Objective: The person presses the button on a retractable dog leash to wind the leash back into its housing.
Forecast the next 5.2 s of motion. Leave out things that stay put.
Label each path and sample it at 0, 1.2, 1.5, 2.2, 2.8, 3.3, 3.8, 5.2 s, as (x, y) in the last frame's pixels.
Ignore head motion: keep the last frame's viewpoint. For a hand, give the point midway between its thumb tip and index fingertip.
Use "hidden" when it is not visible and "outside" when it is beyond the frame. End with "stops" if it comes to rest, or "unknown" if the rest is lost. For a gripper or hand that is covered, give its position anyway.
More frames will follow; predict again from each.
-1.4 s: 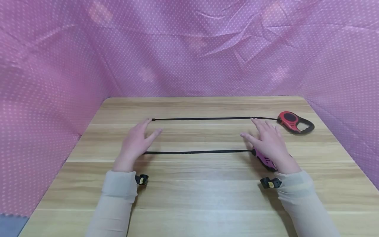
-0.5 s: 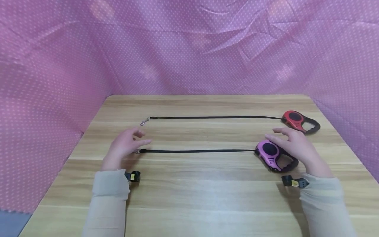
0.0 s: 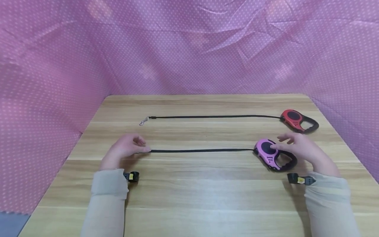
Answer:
pink retractable dog leash: (269, 153) (269, 153) (265, 151) (264, 152) (263, 150) (262, 143) (262, 135) (264, 133)
left hand: (145, 147) (141, 149) (138, 146) (139, 147) (138, 143) (138, 141) (138, 138) (137, 133)
right hand: (271, 142) (278, 147) (276, 146) (268, 163) (268, 167) (264, 159) (261, 148) (266, 144)

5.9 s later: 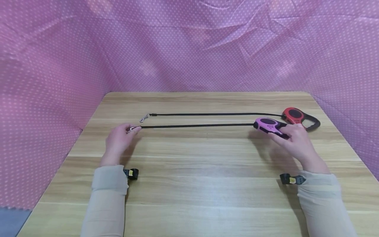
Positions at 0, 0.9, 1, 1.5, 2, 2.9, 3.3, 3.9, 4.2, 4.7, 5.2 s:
pink retractable dog leash: (269, 126) (271, 123) (271, 123) (272, 123) (269, 125) (268, 127) (267, 128) (266, 129) (265, 129) (264, 130) (262, 131)
left hand: (136, 128) (136, 126) (135, 127) (136, 127) (137, 127) (138, 127) (139, 129) (141, 131) stops

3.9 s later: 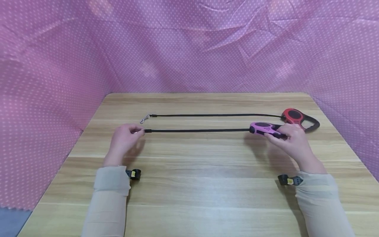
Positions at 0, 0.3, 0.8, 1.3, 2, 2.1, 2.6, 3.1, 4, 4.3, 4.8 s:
pink retractable dog leash: (265, 129) (264, 129) (263, 130) (261, 131) (259, 133) (259, 133) (258, 133) (257, 133) (256, 132) (255, 132) (253, 134)
left hand: (141, 131) (142, 130) (143, 131) (144, 131) (147, 132) (147, 132) (147, 132) (148, 132) (151, 132) (153, 133) (155, 134)
right hand: (269, 138) (268, 138) (267, 139) (266, 140) (265, 139) (264, 139) (264, 139) (263, 140) (261, 139) (260, 140) (258, 141)

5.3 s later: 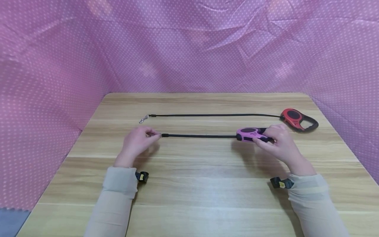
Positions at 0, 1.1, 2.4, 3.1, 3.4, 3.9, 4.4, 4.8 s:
pink retractable dog leash: (251, 135) (249, 136) (243, 138) (241, 137) (239, 137) (237, 139) (235, 139) (233, 140)
left hand: (157, 136) (164, 139) (170, 142) (173, 143) (174, 143) (175, 142) (177, 143) (178, 144)
right hand: (257, 143) (252, 144) (246, 146) (245, 146) (243, 147) (240, 147) (237, 148) (236, 149)

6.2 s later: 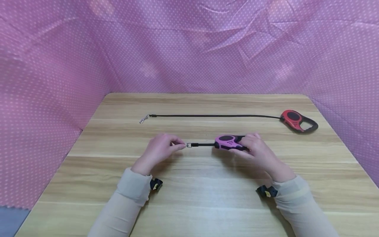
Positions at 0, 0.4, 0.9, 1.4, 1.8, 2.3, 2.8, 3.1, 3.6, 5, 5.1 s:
pink retractable dog leash: (229, 142) (228, 143) (227, 143) (226, 144) (225, 145) (224, 145) (223, 146) (222, 147) (223, 147) (221, 151) (221, 151)
left hand: (183, 146) (183, 146) (184, 147) (185, 148) (186, 149) (186, 148) (187, 150) (188, 151) (188, 152) (187, 156) (187, 157)
right hand: (232, 151) (231, 151) (230, 153) (229, 153) (228, 154) (229, 155) (228, 156) (228, 157) (227, 157) (226, 165) (226, 166)

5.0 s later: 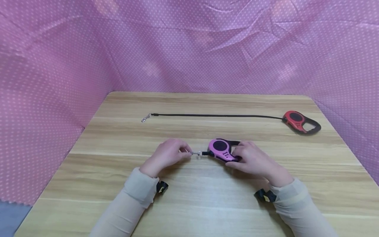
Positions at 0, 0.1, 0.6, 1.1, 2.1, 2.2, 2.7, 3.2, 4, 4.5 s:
left hand: (189, 155) (189, 156) (188, 156) (188, 152) (181, 137) (180, 136) (176, 133) (172, 131) (164, 125) (158, 123)
right hand: (228, 165) (228, 166) (228, 166) (229, 160) (242, 145) (243, 144) (251, 140) (257, 137) (269, 129) (275, 125)

